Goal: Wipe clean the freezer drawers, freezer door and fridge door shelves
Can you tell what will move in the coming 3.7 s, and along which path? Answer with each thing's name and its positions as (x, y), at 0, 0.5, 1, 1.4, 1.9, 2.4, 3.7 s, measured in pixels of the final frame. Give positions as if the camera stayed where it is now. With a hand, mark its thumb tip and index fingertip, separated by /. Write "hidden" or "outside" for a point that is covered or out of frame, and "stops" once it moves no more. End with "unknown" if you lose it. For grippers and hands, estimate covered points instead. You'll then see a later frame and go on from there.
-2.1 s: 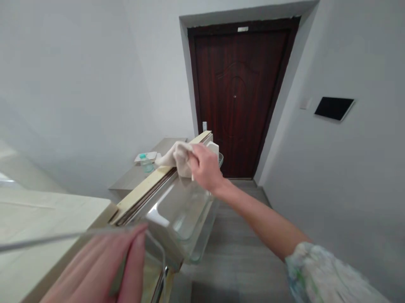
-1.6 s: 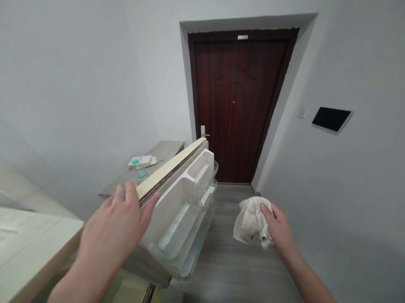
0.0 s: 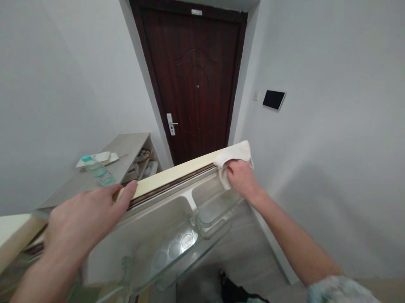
off-white cleaning cloth: (232, 157) (173, 179) (238, 156) (139, 200) (144, 215) (148, 222) (172, 229)
white fridge door with clear shelves: (161, 223) (161, 228) (169, 218) (175, 211) (177, 215) stops
right hand: (227, 165)/(221, 166) (165, 200)/(157, 199) (231, 166)/(223, 167) (118, 236)/(116, 241) (130, 243)/(123, 246) (142, 243)/(137, 243) (181, 244)/(173, 242)

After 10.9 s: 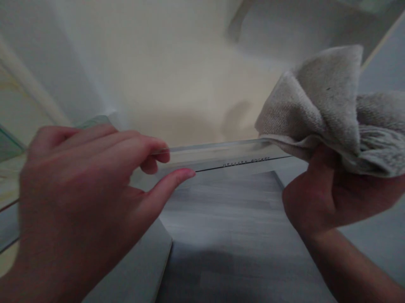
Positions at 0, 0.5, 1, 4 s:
off-white cleaning cloth: (332, 109) (297, 114) (379, 75) (256, 97)
white fridge door with clear shelves: hidden (216, 5) outside outside
right hand: (310, 147)/(394, 117) (306, 125)/(304, 119) (384, 91)/(356, 89) (252, 72)/(234, 77)

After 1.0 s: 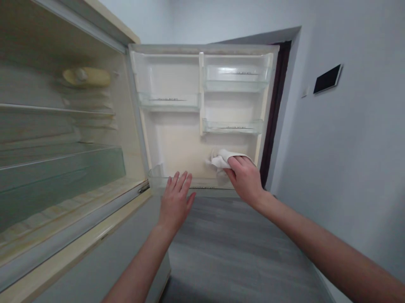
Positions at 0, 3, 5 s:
off-white cleaning cloth: (224, 161) (214, 158) hidden
left hand: (194, 191)/(192, 175) (188, 192)/(191, 177) (186, 193)/(191, 179)
right hand: (223, 165)/(223, 163) (209, 152)/(206, 151) unknown

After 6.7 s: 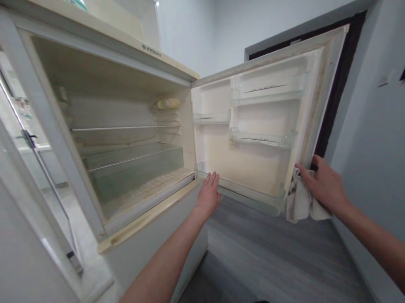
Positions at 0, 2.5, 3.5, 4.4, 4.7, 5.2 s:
off-white cleaning cloth: (304, 200) (178, 170) (53, 106) (260, 225) (278, 220) (270, 296)
white fridge door with clear shelves: (253, 130) (237, 138) (237, 138) (237, 138) (251, 133) (234, 150)
right hand: (297, 165)/(306, 158) (181, 170)/(179, 171) (61, 86)/(56, 88) (263, 216)/(260, 217) (289, 203)/(275, 199) (268, 255)/(262, 248)

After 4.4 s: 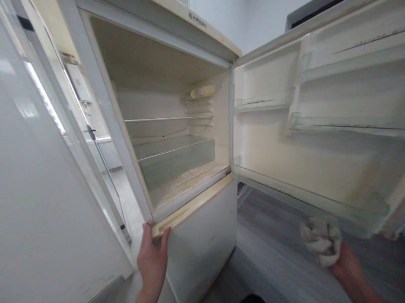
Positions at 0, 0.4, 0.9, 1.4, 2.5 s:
off-white cleaning cloth: (321, 238) (355, 238) outside outside (159, 238)
white fridge door with clear shelves: (310, 122) (315, 119) (303, 140) (191, 134) (191, 134)
left hand: (166, 227)/(151, 222) (166, 226)/(152, 220) outside outside outside
right hand: (326, 228)/(320, 228) (377, 218)/(348, 209) (359, 289)/(336, 272) outside (151, 245)/(163, 231)

